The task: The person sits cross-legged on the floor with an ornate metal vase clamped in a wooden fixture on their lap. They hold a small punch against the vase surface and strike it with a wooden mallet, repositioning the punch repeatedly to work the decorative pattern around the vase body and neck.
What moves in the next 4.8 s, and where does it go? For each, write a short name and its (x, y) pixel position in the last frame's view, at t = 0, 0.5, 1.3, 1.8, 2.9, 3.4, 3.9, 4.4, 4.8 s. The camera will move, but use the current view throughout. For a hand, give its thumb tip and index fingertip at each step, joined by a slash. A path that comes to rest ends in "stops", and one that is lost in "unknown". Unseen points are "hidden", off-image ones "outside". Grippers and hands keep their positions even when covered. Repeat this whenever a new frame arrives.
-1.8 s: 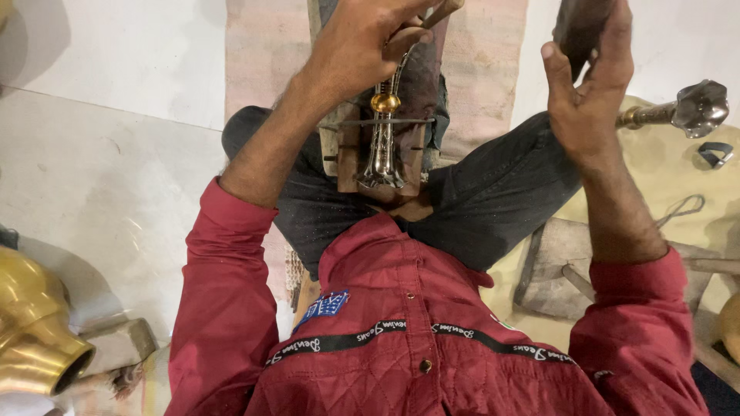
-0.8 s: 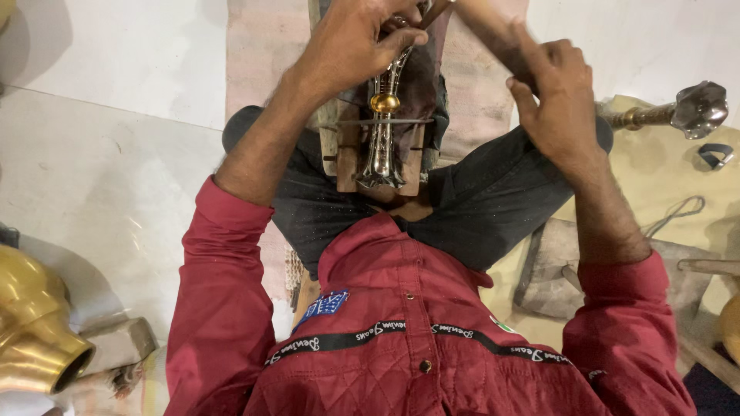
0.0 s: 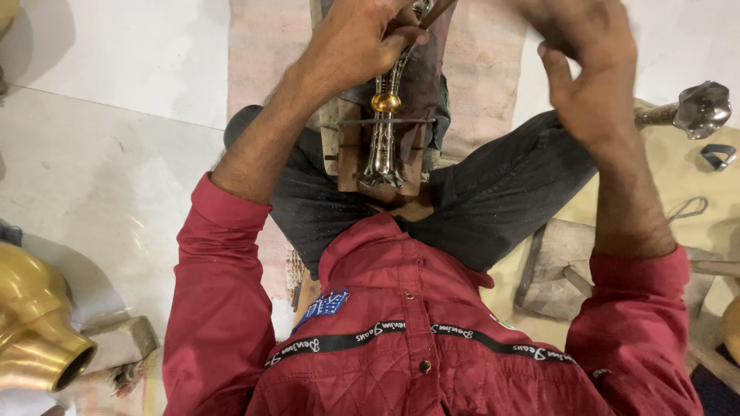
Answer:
small metal punch: (432, 15) (435, 15) (439, 15) (425, 10) (444, 30) (447, 29) (449, 34) (448, 38) (446, 39)
flat wooden mallet stick: (543, 17) (535, 20) (564, 26) (522, 34) (521, 40) (552, 51) (572, 50) (528, 51) (553, 70)
left hand: (417, 36)/(414, 28) (417, 35)/(410, 31) (418, 36)/(409, 32) (420, 29)/(411, 14) (418, 47)/(457, 5) (425, 52)/(456, 6) (427, 58)/(456, 13) (431, 61)/(459, 15) (428, 60)/(459, 21)
right hand: (548, 49)/(559, 6) (551, 49)/outside (536, 48)/outside (510, 74)/(543, 17) (541, 83)/(553, 30) (536, 88)/(570, 34) (539, 90)/(579, 42) (544, 95)/(567, 46) (543, 101)/(578, 57)

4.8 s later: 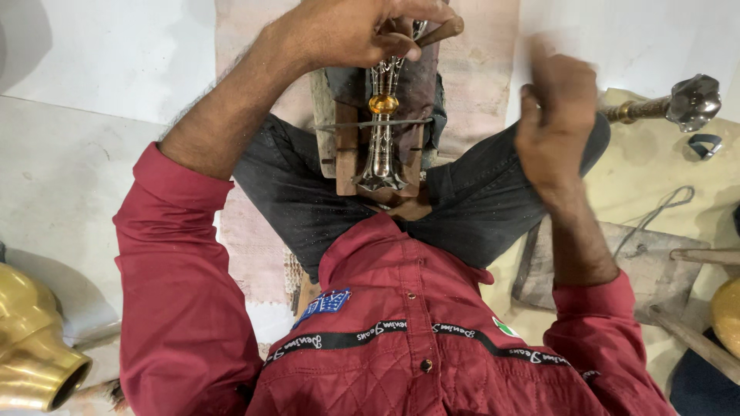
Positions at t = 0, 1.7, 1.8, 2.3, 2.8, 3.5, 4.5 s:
small metal punch: (435, 35) (354, 96) (365, 71) (401, 34) (405, 24) (411, 20) (404, 18)
flat wooden mallet stick: (541, 64) hidden outside outside outside outside outside
left hand: (417, 56)/(447, 16) (373, 101)/(350, 72) (382, 80)/(361, 46) (410, 54)/(399, 1) (413, 51)/outside (415, 47)/outside (420, 39)/outside

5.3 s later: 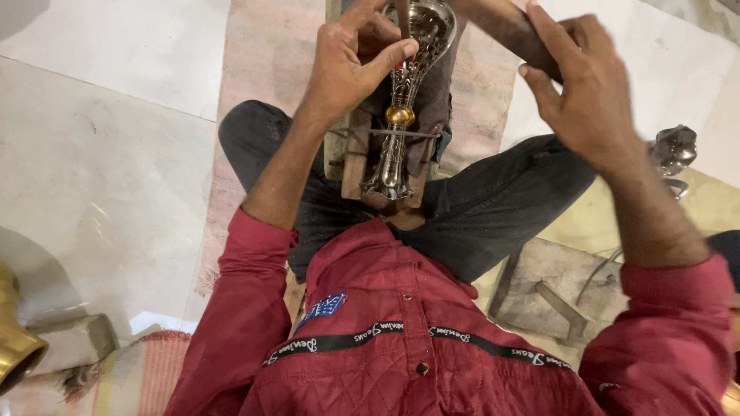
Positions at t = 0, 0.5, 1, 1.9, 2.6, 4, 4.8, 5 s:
small metal punch: (404, 21) (450, 55) (457, 58) (457, 59) (456, 61) (450, 50) stops
flat wooden mallet stick: (511, 31) (498, 66) (526, 73) (522, 82) (554, 86) (493, 75) (510, 77) (504, 75)
left hand: (409, 47)/outside (433, 67)/(466, 34) (431, 67)/(472, 35) (428, 65)/(472, 39) (431, 72)/(476, 40) (426, 55)/(469, 31) stops
right hand: (526, 72)/(537, 15) (484, 115)/(510, 68) (501, 118)/(533, 75) (511, 126)/(544, 85) (506, 127)/(543, 89) (473, 118)/(506, 76) (498, 116)/(533, 75) (496, 117)/(530, 74)

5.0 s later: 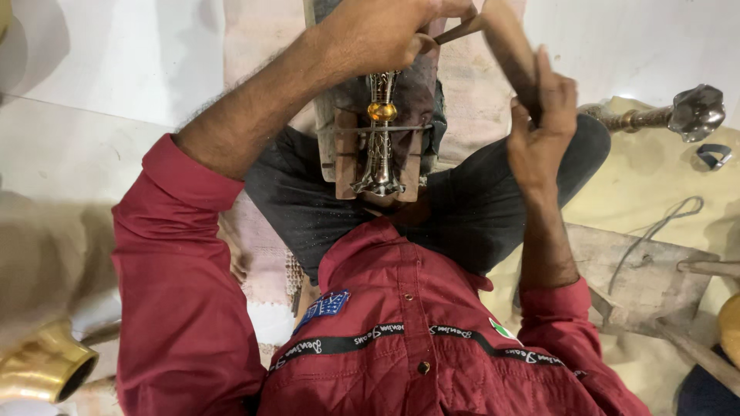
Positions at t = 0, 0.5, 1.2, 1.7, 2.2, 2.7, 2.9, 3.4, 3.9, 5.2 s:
small metal punch: (454, 32) (457, 34) (456, 37) (452, 12) (452, 22) (453, 26) (455, 25) (458, 24) (462, 25) outside
flat wooden mallet stick: (513, 53) (574, 59) (597, 69) (488, 59) (519, 55) (563, 58) (575, 54) (517, 55) (522, 52) (490, 47)
left hand: (431, 44)/(468, 13) (427, 42)/(472, 15) (438, 53)/(472, 16) (434, 31)/(429, 22) (428, 32)/(447, 14) (428, 34)/(452, 6) (425, 34)/(440, 12) (437, 33)/(443, 21) (441, 39)/(451, 26) outside
right hand: (510, 98)/(542, 48) (513, 101)/(566, 55) (525, 91)/(581, 52) (473, 111)/(496, 59) (497, 95)/(532, 44) (524, 82)/(573, 35) (532, 87)/(584, 42) (520, 82)/(572, 33) (523, 87)/(556, 37) (468, 84)/(492, 34)

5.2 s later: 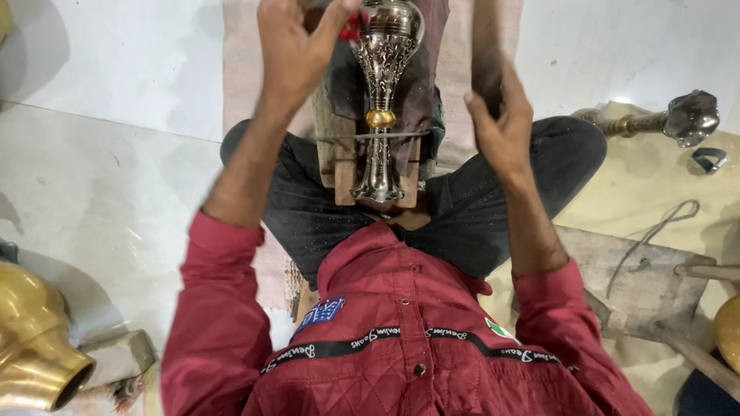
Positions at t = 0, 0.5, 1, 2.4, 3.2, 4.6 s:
small metal punch: (324, 6) (325, 50) (414, 5) (434, 10) (441, 9) (422, 2)
flat wooden mallet stick: (487, 52) (490, 23) outside (546, 14) (517, 1) (508, 12)
left hand: (350, 3)/outside (343, 62)/(313, 19) (417, 31)/(412, 12) (428, 33)/outside (435, 28)/(417, 24) (423, 17)/(425, 11)

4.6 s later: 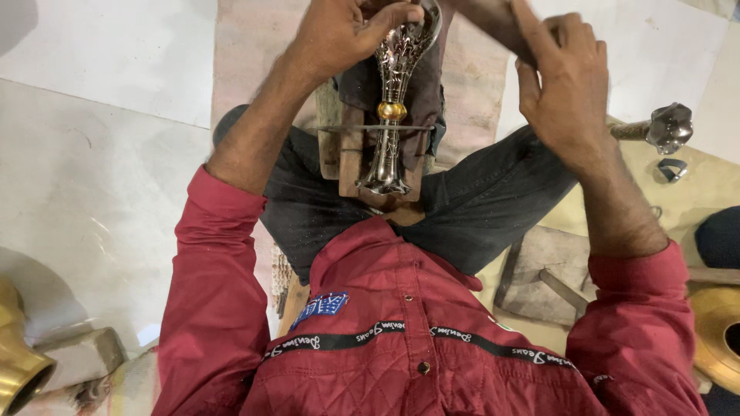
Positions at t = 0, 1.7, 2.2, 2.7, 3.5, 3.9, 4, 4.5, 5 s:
small metal punch: (414, 3) hidden hidden hidden (390, 7) (397, 30) (400, 32) (405, 29) (399, 31)
flat wooden mallet stick: (495, 21) (550, 7) (565, 10) (570, 20) (482, 10) outside outside outside outside
left hand: (415, 19)/(416, 13) (415, 7)/(429, 5) (422, 2)/(426, 8) (425, 9)/(426, 10) (399, 28)/outside (404, 48)/(394, 0) (405, 53)/(396, 6) (409, 51)/(404, 3) (402, 46)/(396, 5)
right hand: (529, 63)/(527, 8) (559, 11)/outside (559, 14)/(558, 6) (548, 12)/(552, 3) (520, 59)/(512, 8) (565, 9)/outside (567, 6)/outside (560, 7)/outside outside

